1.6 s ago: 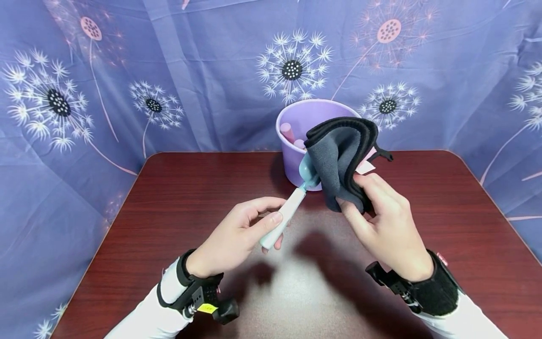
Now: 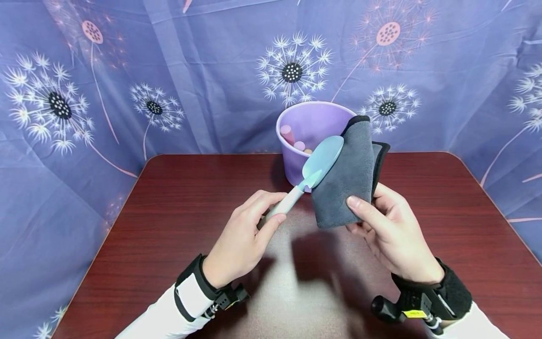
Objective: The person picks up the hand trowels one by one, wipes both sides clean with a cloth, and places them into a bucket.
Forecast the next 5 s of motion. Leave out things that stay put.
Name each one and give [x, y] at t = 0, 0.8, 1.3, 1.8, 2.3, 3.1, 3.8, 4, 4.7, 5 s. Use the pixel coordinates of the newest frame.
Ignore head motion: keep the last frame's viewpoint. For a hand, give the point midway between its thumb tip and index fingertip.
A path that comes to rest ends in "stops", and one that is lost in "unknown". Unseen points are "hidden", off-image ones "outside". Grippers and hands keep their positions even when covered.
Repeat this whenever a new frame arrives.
light blue hand trowel: [306, 185] [309, 190] [314, 193] [317, 197] [314, 199] [296, 212] [273, 218] [277, 208] [262, 218] [246, 220]
gray and pink cloth: [349, 174] [378, 155] [390, 147] [394, 144] [368, 156] [318, 181] [317, 201] [319, 201] [326, 196] [327, 195]
left hand: [291, 209] [294, 212] [298, 216] [304, 223] [304, 227] [297, 222] [279, 215] [270, 220] [237, 233] [219, 234]
right hand: [348, 195] [373, 181] [383, 175] [374, 177] [362, 187] [344, 202] [347, 195] [350, 190] [356, 185] [356, 183]

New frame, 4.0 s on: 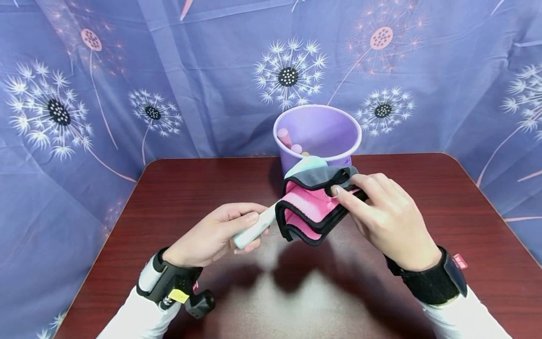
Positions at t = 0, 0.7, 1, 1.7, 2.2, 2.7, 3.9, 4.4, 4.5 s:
light blue hand trowel: [274, 210] [259, 220] [243, 223] [217, 178] [238, 131] [279, 111] [283, 125] [284, 130] [285, 130]
gray and pink cloth: [315, 202] [322, 197] [323, 196] [318, 209] [315, 218] [313, 221] stops
left hand: [267, 222] [235, 235] [217, 236] [197, 194] [222, 139] [267, 110] [287, 125] [293, 133] [293, 130]
right hand: [345, 191] [351, 186] [351, 184] [343, 194] [339, 201] [336, 204] stops

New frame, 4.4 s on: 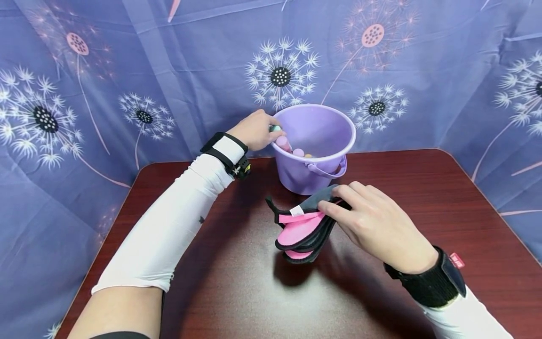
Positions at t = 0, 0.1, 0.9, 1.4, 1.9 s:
gray and pink cloth: [307, 224] [307, 224] [314, 220] [322, 211] [325, 220]
left hand: [287, 133] [287, 130] [253, 135] [231, 175] [221, 202]
right hand: [331, 207] [330, 207] [339, 204] [349, 201] [350, 223]

